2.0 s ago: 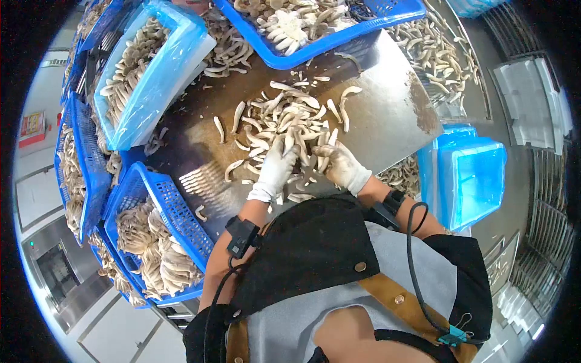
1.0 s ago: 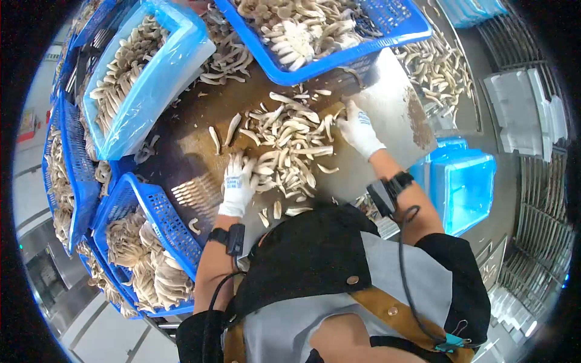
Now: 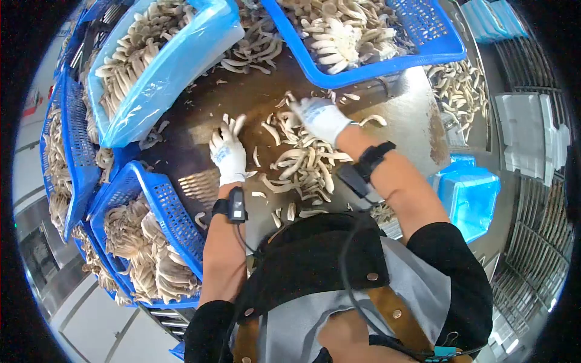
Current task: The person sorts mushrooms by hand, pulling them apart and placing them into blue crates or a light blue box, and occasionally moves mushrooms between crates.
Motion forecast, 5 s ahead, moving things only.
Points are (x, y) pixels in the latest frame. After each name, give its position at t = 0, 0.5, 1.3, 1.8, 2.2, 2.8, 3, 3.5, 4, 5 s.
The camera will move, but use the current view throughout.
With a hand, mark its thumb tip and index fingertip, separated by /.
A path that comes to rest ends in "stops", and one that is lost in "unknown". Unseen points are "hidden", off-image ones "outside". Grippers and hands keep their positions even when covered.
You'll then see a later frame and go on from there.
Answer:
heap of loose mushroom pieces: (304, 159) (304, 159) (304, 159) (320, 168) (346, 186) (390, 234) (390, 234) (329, 178) (311, 189) (324, 154)
left hand: (231, 137)/(223, 122) (341, 174)/(339, 150) (314, 152)/(317, 120) (286, 155)/(275, 131) (327, 175)/(314, 146) (434, 127)/(427, 86) (427, 106)/(422, 81) (293, 179)/(292, 162) (284, 214)/(285, 200) (244, 185)/(240, 177)
right hand: (302, 117)/(297, 107) (347, 154)/(340, 154) (375, 136)/(374, 130) (351, 163)/(355, 153) (327, 162)/(327, 152) (423, 135)/(427, 128) (451, 132)/(449, 124) (341, 181)/(345, 169) (321, 175)/(315, 167) (275, 132)/(277, 129)

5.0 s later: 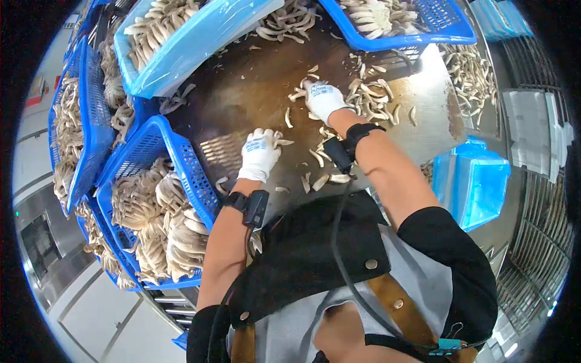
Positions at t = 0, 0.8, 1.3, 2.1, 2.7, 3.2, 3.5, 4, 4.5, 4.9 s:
heap of loose mushroom pieces: (363, 104) (363, 104) (363, 104) (363, 104) (363, 104) (363, 104) (363, 104) (378, 115) (394, 109) (394, 109)
left hand: (275, 145)/(271, 136) (297, 147)/(292, 146) (316, 151)/(326, 138) (395, 127)/(391, 127) (237, 184)/(219, 182) (316, 176)/(302, 155) (325, 189)/(317, 156) (353, 137)/(326, 112) (340, 119)/(330, 114) (373, 142)/(373, 141)
right hand: (309, 93)/(310, 92) (348, 162)/(348, 152) (361, 163)/(356, 160) (385, 141)/(379, 129) (479, 85)/(482, 83) (414, 83)/(415, 76) (431, 110)/(438, 102) (370, 125)/(369, 115) (398, 91)/(398, 81) (377, 152)/(373, 141)

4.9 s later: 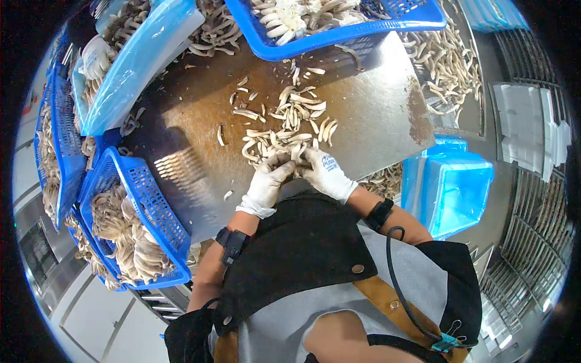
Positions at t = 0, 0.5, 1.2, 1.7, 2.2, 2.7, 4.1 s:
heap of loose mushroom pieces: (290, 127) (290, 127) (290, 127) (290, 127) (285, 127) (291, 127) (328, 98)
left hand: (292, 162)/(295, 159) (257, 183)/(266, 174) (284, 172)/(280, 165) (270, 189)/(254, 150) (285, 174)/(263, 133) (291, 146)/(280, 107) (315, 117)/(327, 89)
right hand: (302, 170)/(300, 157) (295, 146)/(289, 139) (286, 168)/(279, 160) (395, 74)/(381, 65) (293, 144)/(294, 124) (378, 75)/(378, 67) (318, 121)/(320, 100)

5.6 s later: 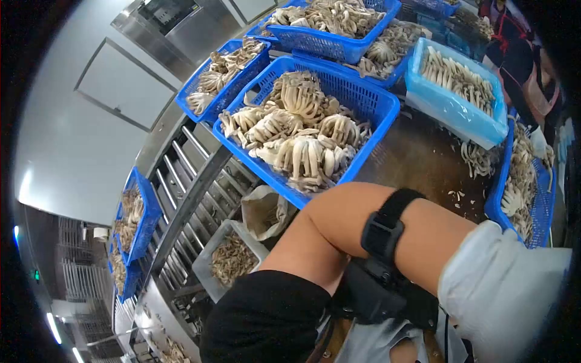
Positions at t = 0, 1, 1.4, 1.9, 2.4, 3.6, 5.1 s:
pale mushroom cluster with white base: (517, 198) (517, 198) (517, 198) (512, 197) (532, 216) (467, 186) (462, 164)
right hand: (398, 236)/(402, 228) (345, 161)/(357, 156) (449, 181)/(455, 178) (508, 199)/(519, 200) (537, 227)/(543, 220) (473, 190)/(473, 179) (446, 169)/(463, 159)

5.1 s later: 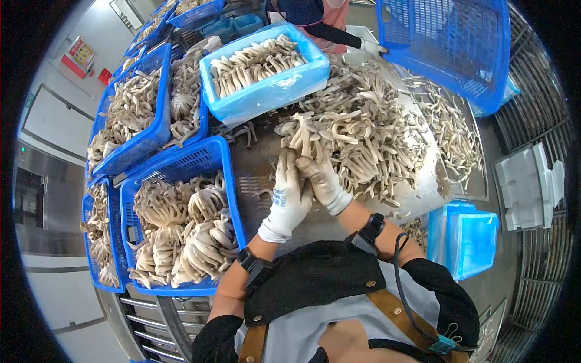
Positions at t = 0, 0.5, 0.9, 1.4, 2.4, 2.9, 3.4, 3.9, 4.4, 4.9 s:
pale mushroom cluster with white base: (304, 143) (300, 136) (303, 132) (304, 137) (301, 134) (326, 127) (282, 38) (278, 54) (290, 54) hidden
left hand: (306, 179)/(290, 150) (307, 166)/(293, 139) (298, 166)/(290, 136) (299, 179)/(293, 142) (292, 169)/(290, 147) (300, 169)/(286, 138) (266, 184)/(261, 158) (243, 188)/(237, 165) (260, 194)/(254, 168) (321, 195)/(319, 190)
right hand: (295, 164)/(302, 137) (299, 167)/(307, 129) (311, 151)/(316, 122) (304, 160)/(314, 131) (298, 154)/(298, 130) (337, 130)/(318, 121) (284, 48)/(297, 33) (283, 62)/(295, 45) (303, 45)/(317, 34) (398, 192)/(400, 180)

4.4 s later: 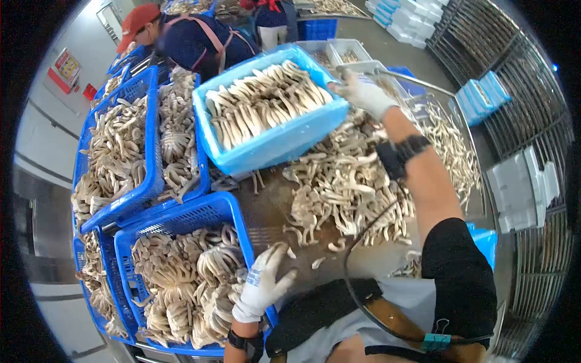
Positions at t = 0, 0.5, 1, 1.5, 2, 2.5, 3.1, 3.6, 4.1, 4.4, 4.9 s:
long-stemmed mushroom cluster: hidden (382, 213) (381, 212) (387, 231) (368, 226) (343, 240) (304, 238) (300, 233) (255, 221) (244, 221) (249, 218)
small bunch of mushrooms: hidden hidden hidden hidden hidden hidden hidden (326, 219) (326, 194) (284, 88) (282, 99)
left hand: (293, 274)/(283, 244) (347, 256)/(341, 246) (367, 245)/(359, 238) (393, 254)/(384, 233) (371, 250)/(366, 230) (356, 258)/(337, 237) (322, 259)/(295, 233) (314, 251)/(292, 229) (265, 234)/(268, 216) (251, 234)/(260, 217) (256, 236)/(267, 215)
right hand: (329, 86)/(341, 69) (416, 238)/(415, 224) (385, 226)/(393, 207) (385, 251)/(385, 229) (382, 270)/(390, 258) (361, 260)/(362, 247) (343, 256)/(344, 214) (308, 241)/(312, 213) (335, 192)/(321, 180) (274, 94)/(286, 75) (272, 102)/(285, 83)

